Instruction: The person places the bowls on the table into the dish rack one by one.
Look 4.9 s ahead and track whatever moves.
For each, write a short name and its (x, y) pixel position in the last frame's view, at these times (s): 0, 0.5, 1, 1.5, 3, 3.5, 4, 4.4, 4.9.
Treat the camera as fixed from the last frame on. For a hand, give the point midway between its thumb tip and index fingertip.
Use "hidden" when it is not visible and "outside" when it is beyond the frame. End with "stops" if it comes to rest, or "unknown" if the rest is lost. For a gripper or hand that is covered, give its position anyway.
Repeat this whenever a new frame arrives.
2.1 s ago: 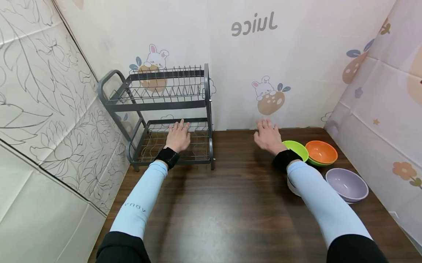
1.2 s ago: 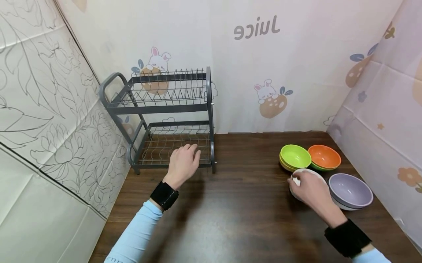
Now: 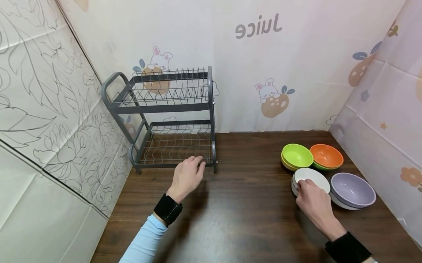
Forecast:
small white ribbed bowl: (312, 180) (314, 178) (298, 164) (276, 157) (237, 157) (233, 156) (215, 155) (193, 151) (183, 149)
left hand: (210, 161) (211, 162) (220, 163) (226, 164) (236, 165) (233, 167) (218, 165) (197, 161) (188, 158)
right hand: (306, 191) (311, 187) (299, 174) (278, 168) (243, 173) (240, 174) (240, 169) (242, 168) (244, 169)

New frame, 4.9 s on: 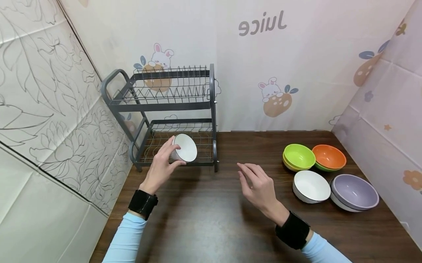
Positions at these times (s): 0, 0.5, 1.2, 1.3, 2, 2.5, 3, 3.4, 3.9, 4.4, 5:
small white ribbed bowl: (184, 148) (177, 144) (165, 140) (164, 139) (161, 132) (158, 127) (157, 124) (149, 123) (150, 125) stops
left hand: (188, 157) (182, 152) (171, 147) (170, 146) (163, 140) (161, 134) (158, 122) (160, 124) (163, 127) stops
right hand: (246, 170) (246, 171) (249, 174) (249, 174) (251, 175) (251, 178) (253, 179) (252, 180) (253, 180) (254, 180) (257, 181)

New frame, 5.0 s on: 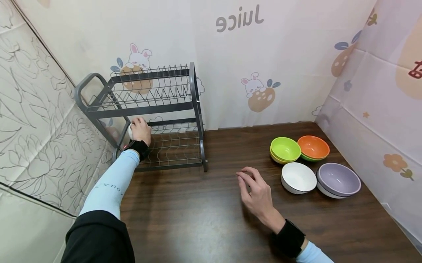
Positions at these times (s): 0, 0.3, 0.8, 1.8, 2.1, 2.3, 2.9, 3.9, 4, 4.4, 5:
white bowl with dark rim: (299, 178) (299, 178) (299, 178) (299, 178) (299, 178) (299, 178) (299, 178) (298, 177) (299, 177) (299, 177) (294, 170)
left hand: (149, 129) (146, 127) (147, 130) (165, 144) (189, 168) (198, 177) (200, 177) stops
right hand: (245, 178) (243, 178) (243, 179) (239, 176) (235, 178) (233, 180) (283, 171) (302, 192) (302, 191) (304, 189) (300, 179)

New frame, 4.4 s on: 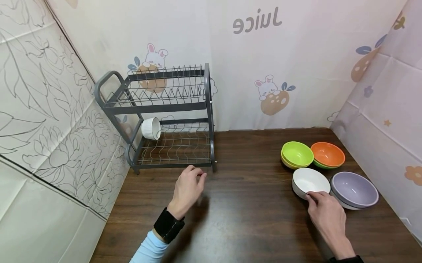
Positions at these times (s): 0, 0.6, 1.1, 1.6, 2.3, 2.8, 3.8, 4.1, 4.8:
white bowl with dark rim: (311, 183) (307, 176) (296, 169) (287, 162) (267, 158) (253, 158) (235, 163) (229, 162) (202, 155)
left hand: (212, 177) (211, 175) (211, 175) (213, 174) (215, 171) (222, 164) (238, 168) (232, 168) (207, 163)
right hand: (316, 196) (312, 186) (302, 180) (293, 174) (273, 170) (260, 171) (246, 180) (243, 178) (249, 176)

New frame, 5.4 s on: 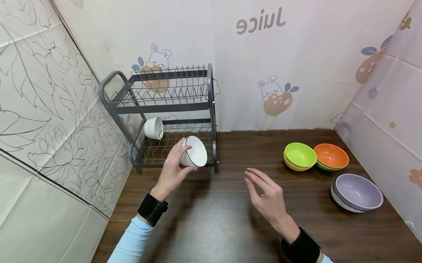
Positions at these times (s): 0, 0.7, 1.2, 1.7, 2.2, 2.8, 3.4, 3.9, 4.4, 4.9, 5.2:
white bowl with dark rim: (194, 152) (181, 143) (175, 137) (171, 134) (167, 129) stops
left hand: (199, 159) (187, 149) (182, 143) (179, 137) (176, 133) (178, 132) (178, 130) (178, 129) (192, 132) (214, 179) (218, 185)
right hand: (252, 178) (254, 179) (255, 180) (254, 181) (253, 182) (256, 182) (255, 183) (256, 183) (254, 185) (243, 190) (247, 188)

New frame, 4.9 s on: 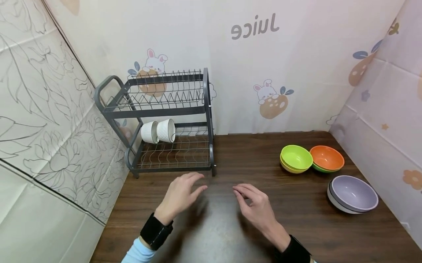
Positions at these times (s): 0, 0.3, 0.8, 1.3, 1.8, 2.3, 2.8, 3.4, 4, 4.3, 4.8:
lime green bowl: (297, 157) (297, 157) (297, 157) (296, 156) (296, 156) (295, 153) (287, 150) (276, 148) (263, 150) (256, 155) (239, 161)
left hand: (211, 182) (216, 188) (220, 188) stops
right hand: (241, 193) (244, 190) (294, 163) (299, 167) (299, 167) (299, 164) (292, 163) (283, 162) (270, 166) (263, 171) (248, 179)

